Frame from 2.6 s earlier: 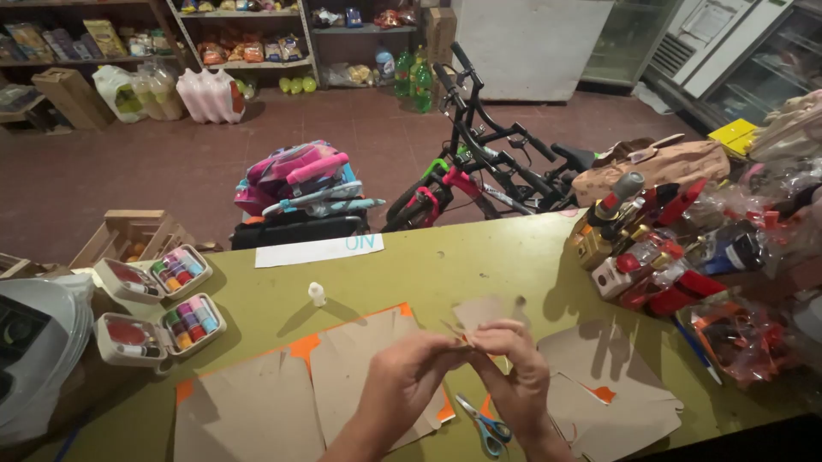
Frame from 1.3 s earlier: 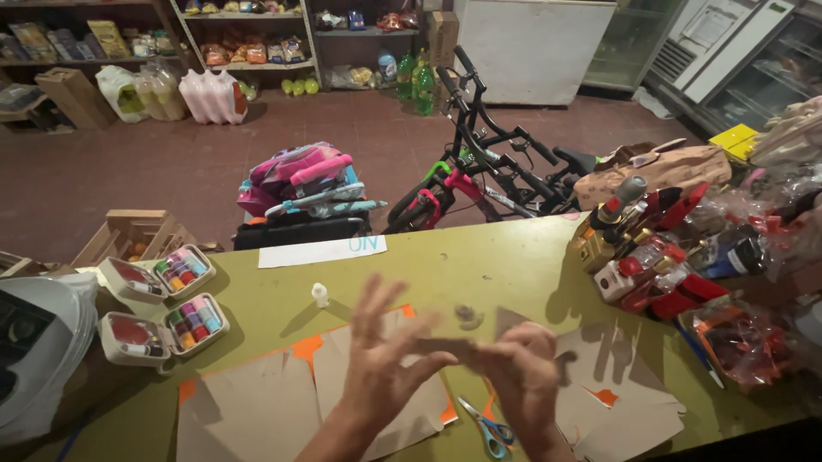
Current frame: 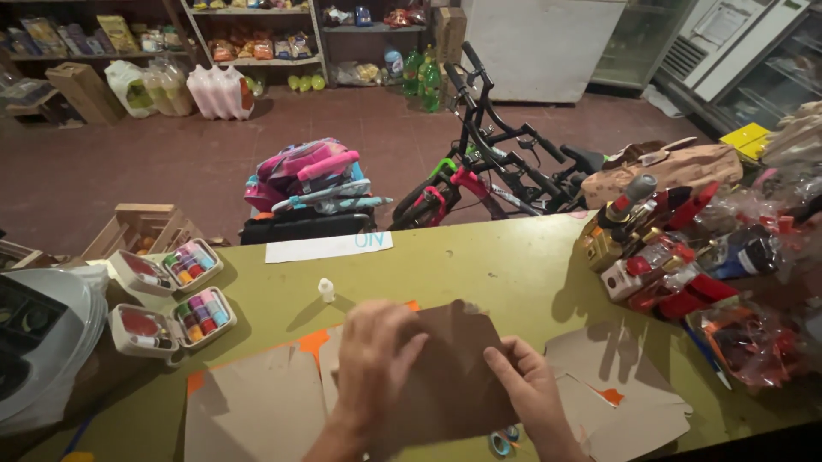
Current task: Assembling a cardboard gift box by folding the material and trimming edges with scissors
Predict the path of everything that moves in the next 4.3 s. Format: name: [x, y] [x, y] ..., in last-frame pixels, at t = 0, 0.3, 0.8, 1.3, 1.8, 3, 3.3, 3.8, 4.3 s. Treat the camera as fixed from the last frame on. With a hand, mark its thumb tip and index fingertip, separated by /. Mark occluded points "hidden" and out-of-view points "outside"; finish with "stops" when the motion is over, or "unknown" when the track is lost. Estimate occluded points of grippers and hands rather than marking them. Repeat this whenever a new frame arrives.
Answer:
brown cardboard box blank with white inside: [443, 379] [440, 366] [440, 360] [439, 354] [442, 358] [446, 362] [447, 367] [447, 355] [440, 355]
left hand: [421, 333]/[411, 315] [451, 351]/[440, 326] [452, 354]/[448, 321] [457, 355]/[460, 331] [453, 358]/[462, 350] [452, 360]/[457, 358] [420, 362]/[413, 341] [395, 358]/[393, 339] [389, 321]/[358, 283]
right hand: [489, 351]/[489, 357] [476, 363]/[464, 349] [470, 369]/[461, 342] [473, 375]/[459, 347] [469, 370]/[456, 352] [475, 371]/[468, 355] [516, 355]/[503, 344] [533, 344]/[540, 327] [490, 340]/[484, 321]

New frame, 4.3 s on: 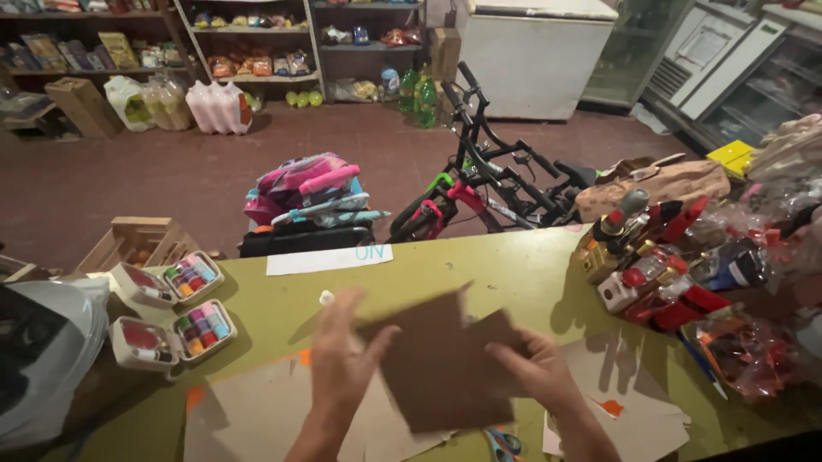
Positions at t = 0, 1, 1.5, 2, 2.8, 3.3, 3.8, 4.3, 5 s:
brown cardboard box blank with white inside: [443, 363] [429, 295] [425, 370] [423, 382] [427, 378] [428, 373] [426, 365] [426, 376] [443, 194]
left hand: [393, 330]/[363, 293] [444, 372]/[435, 317] [380, 400]/[365, 382] [396, 438]/[395, 435] [411, 430]/[410, 431] [405, 420]/[409, 426] [376, 420]/[351, 382] [393, 439]/[415, 424] [396, 183]/[399, 188]
right hand: [491, 349]/[485, 330] [469, 362]/[465, 343] [435, 417]/[424, 412] [431, 437]/[424, 423] [433, 431]/[420, 423] [436, 433]/[425, 419] [405, 430]/[403, 416] [487, 435]/[489, 418] outside/[357, 457]

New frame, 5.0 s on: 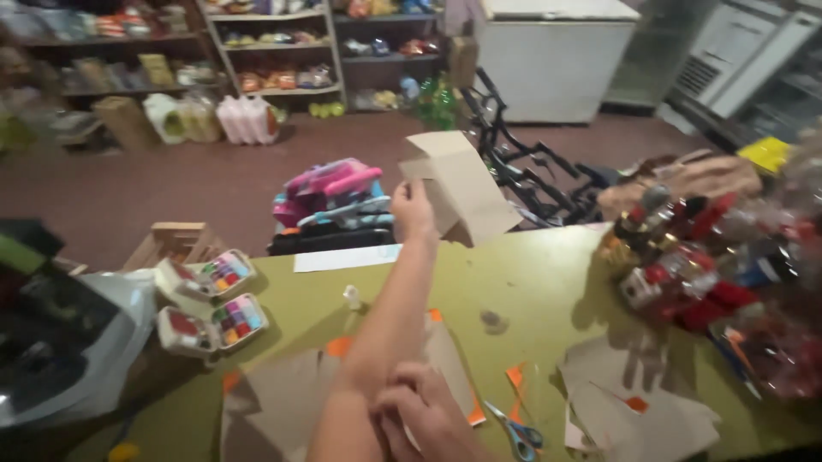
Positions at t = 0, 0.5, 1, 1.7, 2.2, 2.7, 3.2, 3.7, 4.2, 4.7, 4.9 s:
brown cardboard box blank with white inside: [460, 187] [461, 206] [476, 215] [483, 287] [486, 351] [460, 349] [434, 369] [437, 359] [444, 366] [452, 372] [454, 367]
blue-handled scissors: [514, 431] [514, 431] [514, 431] [514, 431] [514, 431] [514, 431] [505, 414] [507, 412] [512, 410] [528, 396] [536, 365]
left hand: [415, 178]/[418, 182] [432, 189]/[435, 191] [442, 197]/[444, 200] [448, 253]/[455, 255] [449, 295]/[457, 295] [437, 332]/[435, 318] [408, 344]/[409, 332] [427, 342]/[435, 332] [433, 342]/[443, 338] [440, 345]/[450, 343] [444, 348]/[452, 345]
right hand: [383, 420]/[380, 414] [440, 356]/[427, 340] [430, 376]/[424, 381] [491, 363]/[516, 319] [540, 356]/[550, 347] [537, 388]/[531, 361] [530, 440]/[508, 411] [540, 443]/[503, 412] [531, 428]/[519, 421] [520, 400]/[513, 390] [523, 379]/[515, 368]

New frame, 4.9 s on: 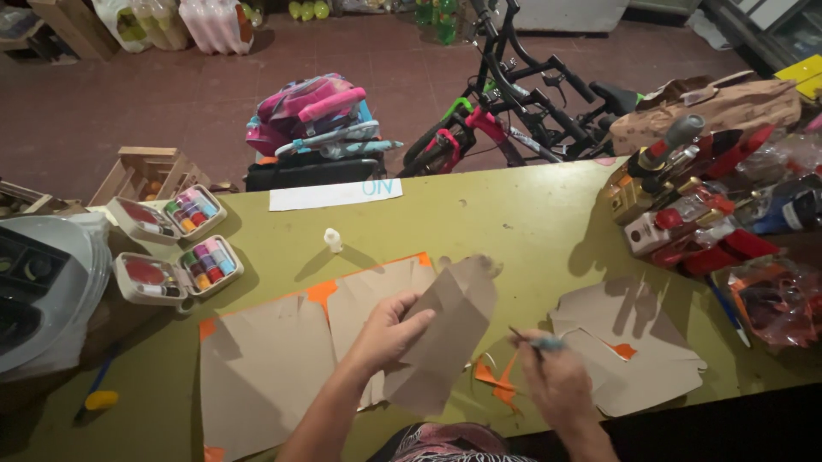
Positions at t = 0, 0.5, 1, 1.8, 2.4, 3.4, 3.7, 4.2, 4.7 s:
blue-handled scissors: [537, 341] [460, 290] [458, 293] [466, 306] [472, 312] [465, 304] [467, 306] [470, 313] [483, 309]
left hand: [432, 313]/[442, 308] [437, 303]/[451, 284] [440, 304]/[451, 290] [441, 307]/[454, 294] [439, 304]/[452, 287] [445, 302]/[457, 291] stops
right hand: [519, 347]/[511, 333] [457, 306]/[468, 308] [455, 307]/[467, 311] [462, 320]/[472, 329] [467, 327]/[478, 338] [464, 318]/[474, 325] [465, 323]/[477, 327] [468, 330]/[477, 325] [475, 326]/[491, 338]

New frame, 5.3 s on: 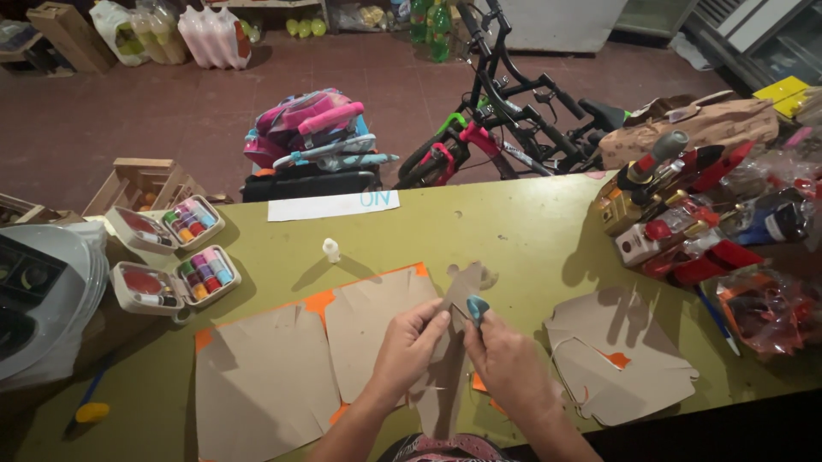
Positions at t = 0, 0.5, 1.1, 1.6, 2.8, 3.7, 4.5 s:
brown cardboard box blank with white inside: [448, 349] [450, 352] [454, 352] [453, 354] [455, 351] [484, 288] [491, 267]
blue-handled scissors: [471, 313] [472, 322] [481, 324] [476, 324] [509, 314] [501, 275] [472, 233]
left hand: [448, 313]/[462, 302] [449, 316]/[460, 302] [447, 316]/[460, 304] [449, 316]/[463, 304] [443, 310]/[449, 301] [468, 304]/[472, 275] [465, 278]/[469, 255]
right hand: [467, 329]/[478, 335] [468, 337]/[479, 341] [474, 343]/[489, 351] [472, 340]/[485, 347] [493, 325]/[491, 336] [495, 289]/[500, 281] [473, 244]/[482, 244]

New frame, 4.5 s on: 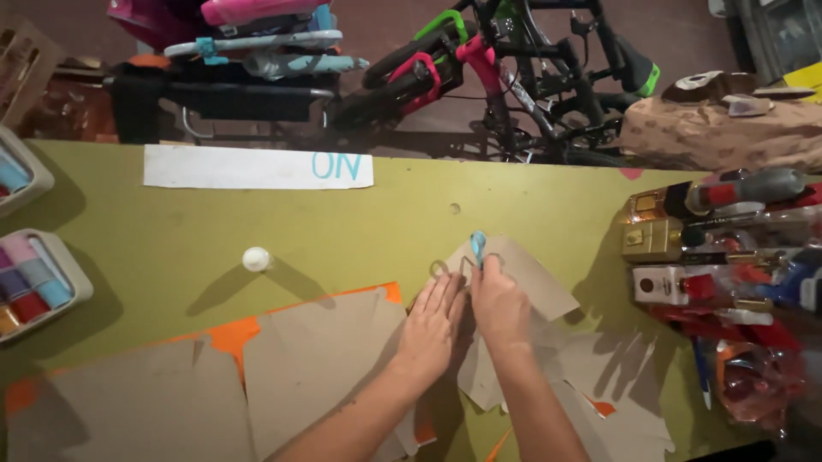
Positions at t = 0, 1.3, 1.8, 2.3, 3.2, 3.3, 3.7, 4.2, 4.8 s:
brown cardboard box blank with white inside: [495, 314] [486, 328] [501, 319] [484, 308] stops
blue-handled scissors: [475, 254] [509, 289] [565, 302] [545, 278] [474, 233] [475, 233] [475, 241] [486, 244] [475, 235]
left hand: [456, 321]/[466, 288] [463, 317]/[467, 307] [472, 380]/[466, 320] [470, 332]/[466, 273] [460, 331]/[467, 272] [461, 330]/[466, 269] [462, 320]/[463, 269] [461, 332]/[462, 270] [459, 327]/[464, 265]
right hand: [474, 271]/[486, 275] [501, 305]/[511, 314] [553, 315]/[555, 314] [538, 299]/[538, 299] [473, 250]/[486, 256] [473, 250]/[486, 257] [477, 262]/[487, 268] [482, 263]/[497, 271] [474, 250]/[486, 258]

